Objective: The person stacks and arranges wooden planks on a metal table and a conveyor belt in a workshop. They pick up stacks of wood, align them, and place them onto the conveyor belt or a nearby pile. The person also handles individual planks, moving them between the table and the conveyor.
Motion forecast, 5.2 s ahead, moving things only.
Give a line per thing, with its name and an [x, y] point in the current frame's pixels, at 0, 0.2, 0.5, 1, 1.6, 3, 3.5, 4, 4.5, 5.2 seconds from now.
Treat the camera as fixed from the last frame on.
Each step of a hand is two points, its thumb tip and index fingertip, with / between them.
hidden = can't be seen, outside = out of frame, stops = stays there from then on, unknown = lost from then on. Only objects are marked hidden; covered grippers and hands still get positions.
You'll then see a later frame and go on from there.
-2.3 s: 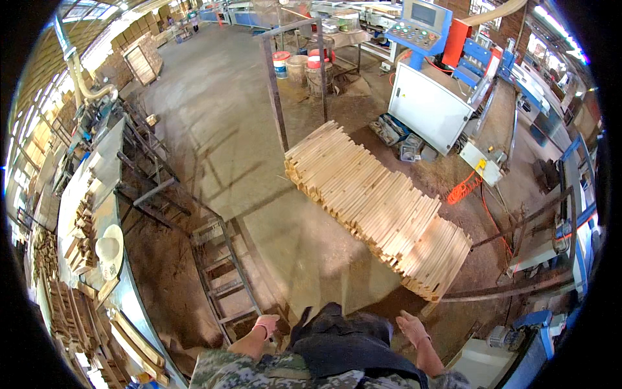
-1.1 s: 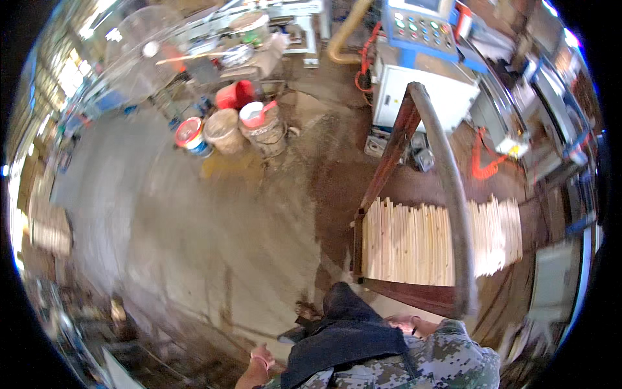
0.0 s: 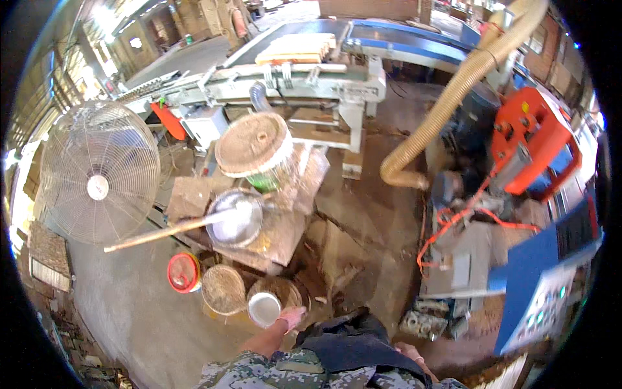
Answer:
single reddish wooden plank: hidden [280, 55] [280, 55] [280, 55] [280, 55] [265, 65] [258, 66] [250, 60] stops
left hand: [305, 310]/[305, 316] [348, 244]/[348, 243] [371, 171]/[369, 175] [291, 65]/[284, 62] [283, 66]/[281, 52] [262, 71]/[263, 65] [263, 71]/[268, 66] [271, 62]/[272, 59] [298, 61]/[298, 61] [314, 49]/[317, 48]
right hand: [396, 351]/[396, 349] [408, 301]/[403, 297] [408, 199]/[410, 200] [344, 76]/[345, 70] [324, 66]/[324, 52] [323, 55]/[321, 43] [321, 55]/[321, 44] [318, 54]/[318, 44] [318, 54]/[325, 46] [342, 89]/[345, 97]

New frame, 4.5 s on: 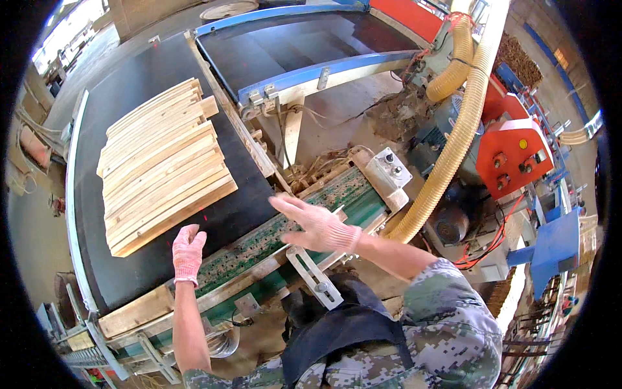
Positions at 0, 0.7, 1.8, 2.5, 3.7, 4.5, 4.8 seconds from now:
small thin wood scrap: hidden hidden hidden hidden [419, 172] [473, 284] hidden
left hand: [203, 233]/[196, 224] [265, 231]/[260, 215] [447, 231]/[442, 224] [448, 170]/[445, 167] [424, 165]/[419, 169] [475, 274]/[471, 275] [476, 304]/[473, 302]
right hand: [287, 238]/[276, 198] [387, 275]/[377, 266] [426, 305]/[423, 304] [444, 250]/[441, 252] [456, 185]/[458, 183] [424, 312]/[420, 311] [433, 321]/[428, 321]

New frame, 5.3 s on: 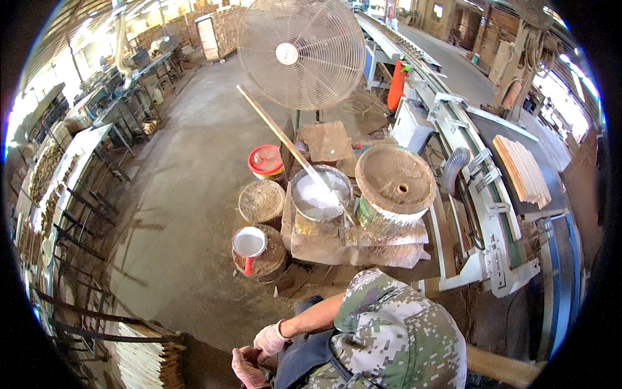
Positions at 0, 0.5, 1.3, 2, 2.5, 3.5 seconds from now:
small thin wood scrap: hidden hidden [119, 280] [78, 267] [73, 286] hidden
left hand: [234, 351]/[251, 350] [167, 301]/[179, 301] [116, 277]/[123, 278] [69, 271]/[79, 271] [78, 291]/[80, 291] unknown
right hand: [264, 361]/[266, 351] [194, 319]/[202, 314] [117, 283]/[119, 281] [80, 262]/[86, 261] [66, 286]/[70, 283] unknown

